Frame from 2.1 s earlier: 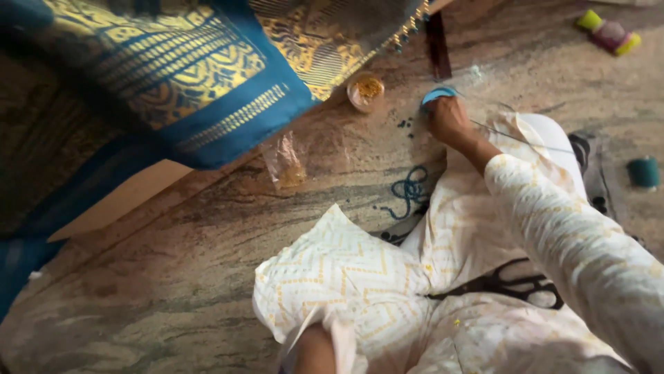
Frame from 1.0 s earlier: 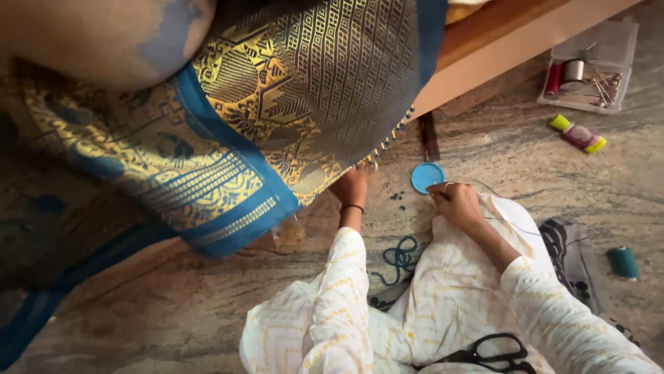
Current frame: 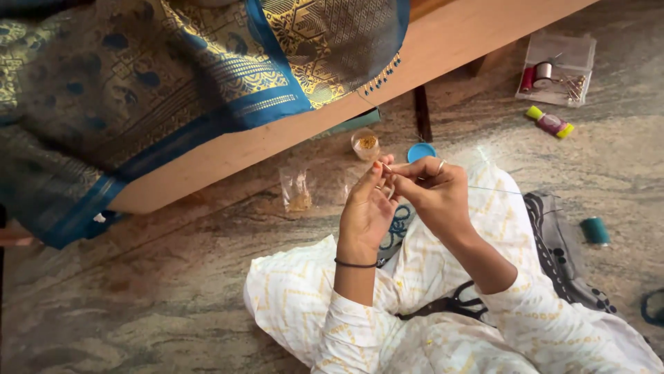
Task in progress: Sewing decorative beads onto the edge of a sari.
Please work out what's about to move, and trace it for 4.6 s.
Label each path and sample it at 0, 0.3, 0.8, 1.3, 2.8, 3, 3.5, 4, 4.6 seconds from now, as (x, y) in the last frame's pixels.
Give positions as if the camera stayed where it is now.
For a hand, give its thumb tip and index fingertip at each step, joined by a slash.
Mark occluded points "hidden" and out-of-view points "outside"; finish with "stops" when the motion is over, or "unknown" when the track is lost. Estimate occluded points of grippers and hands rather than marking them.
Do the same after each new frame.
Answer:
sewing needle with teal thread: (385, 168) (385, 173) (388, 173) (388, 176) (388, 178) (397, 186) (439, 166) hidden hidden
left hand: (373, 169)/(381, 162) (372, 172)/(381, 163) (377, 172)/(385, 165) (378, 176)/(383, 169) (377, 176)/(384, 168) (391, 182)/(391, 178) (420, 212)/(416, 210) (394, 214)/(391, 213) (372, 182)/(376, 178)
right hand: (395, 176)/(394, 173) (395, 182)/(394, 178) (398, 182)/(397, 179) (396, 186)/(396, 182) (397, 179)/(397, 175) (408, 182)/(407, 176) (445, 152)/(443, 156) (437, 165)/(419, 156) (432, 160)/(417, 147)

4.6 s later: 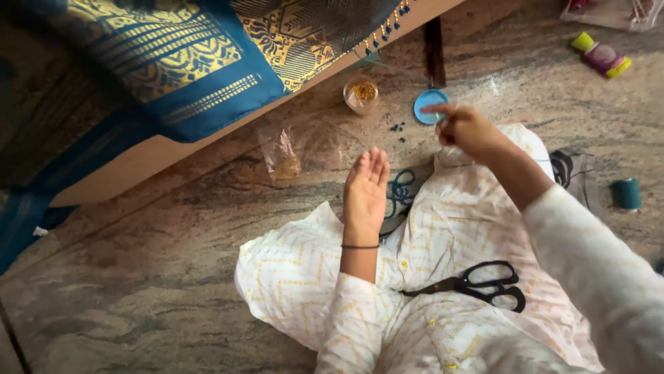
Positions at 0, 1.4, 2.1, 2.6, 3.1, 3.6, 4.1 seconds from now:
sewing needle with teal thread: hidden (373, 215) (371, 210) (369, 197) (369, 195) (362, 190) (373, 218)
left hand: (367, 160)/(372, 155) (323, 172)/(330, 175) (335, 173)/(344, 177) (350, 180)/(357, 173) (349, 182)/(356, 173) (339, 183)/(352, 176) (298, 182)/(332, 155)
right hand: (441, 129)/(423, 113) (390, 223)/(383, 215) (389, 216)/(387, 209) (382, 209)/(386, 203) (381, 205)/(385, 200) (374, 198)/(376, 192) (386, 221)/(385, 212)

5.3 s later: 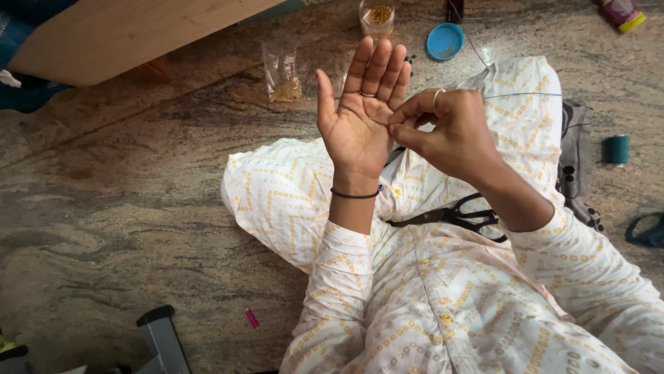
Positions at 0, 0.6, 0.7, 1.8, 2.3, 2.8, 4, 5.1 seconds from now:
sewing needle with teal thread: (381, 124) (383, 124) (383, 123) (412, 95) (410, 82) hidden hidden hidden
left hand: (316, 72)/(369, 49) (317, 70)/(370, 47) (317, 70)/(370, 47) (401, 94)/(410, 84) (411, 106)/(423, 105) (361, 90)/(380, 86) (323, 85)/(345, 74) (320, 78)/(359, 44)
right hand: (398, 129)/(397, 122) (403, 129)/(400, 121) (404, 127)/(402, 120) (416, 96)/(414, 93) (414, 79)/(416, 85) (396, 27)/(392, 18) (371, 4)/outside (427, 118)/(391, 95)

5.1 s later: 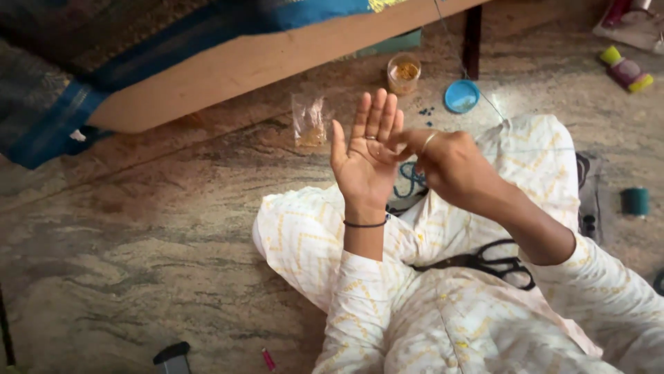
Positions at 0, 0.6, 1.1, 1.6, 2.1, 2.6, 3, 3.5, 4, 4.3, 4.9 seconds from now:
pinch of tiny gold beads: hidden (379, 159) (382, 154) (384, 155) (387, 156) (386, 158) (388, 156) (391, 157) stops
left hand: (333, 122)/(368, 95) (335, 122)/(374, 93) (339, 116)/(381, 87) (342, 116)/(385, 95) (344, 117)/(387, 98) (345, 118)/(388, 99) (344, 117)/(387, 99) (347, 115)/(392, 97) (348, 115)/(395, 98) stops
right hand: (428, 160)/(395, 139) (411, 176)/(407, 168) (408, 167)/(403, 158) (408, 169)/(403, 161) (411, 172)/(406, 166) (412, 172)/(405, 166) (410, 172)/(404, 163) (412, 168)/(409, 160) (412, 166)/(412, 159) (419, 164)/(417, 160) (417, 167)/(415, 161)

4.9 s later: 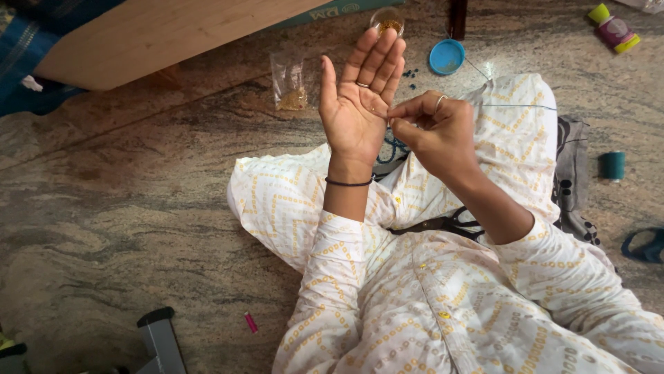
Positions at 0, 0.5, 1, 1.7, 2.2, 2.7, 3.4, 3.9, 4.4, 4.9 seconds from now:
left hand: (321, 61)/(374, 39) (324, 60)/(375, 40) (323, 61)/(376, 41) (322, 62)/(373, 42) (322, 62)/(373, 42) (324, 64)/(374, 43) (323, 70)/(363, 47) (324, 69)/(369, 47) stops

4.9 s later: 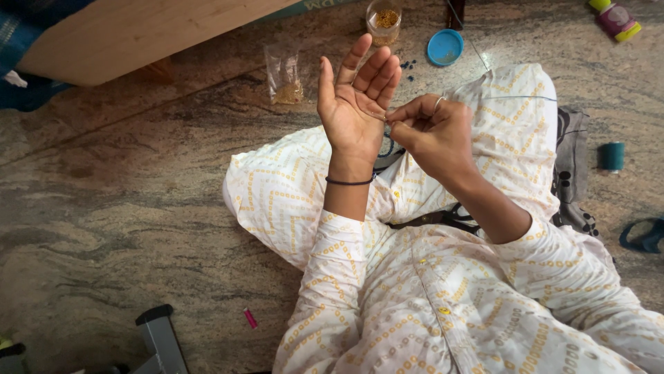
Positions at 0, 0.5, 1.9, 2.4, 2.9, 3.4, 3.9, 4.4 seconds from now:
sewing needle with teal thread: (381, 118) (383, 107) (537, 48) (491, 66) (483, 62) (488, 63) stops
left hand: (320, 62)/(366, 39) (322, 67)/(365, 46) (432, 135)/(428, 133) (443, 78)/(438, 49) (450, 67)/(440, 42) (438, 52)/(433, 54) (402, 76)/(396, 75) (407, 83)/(407, 81)
right hand: (397, 125)/(394, 118) (398, 116)/(396, 112) (549, 40)/(546, 44) (499, 60)/(499, 59) stops

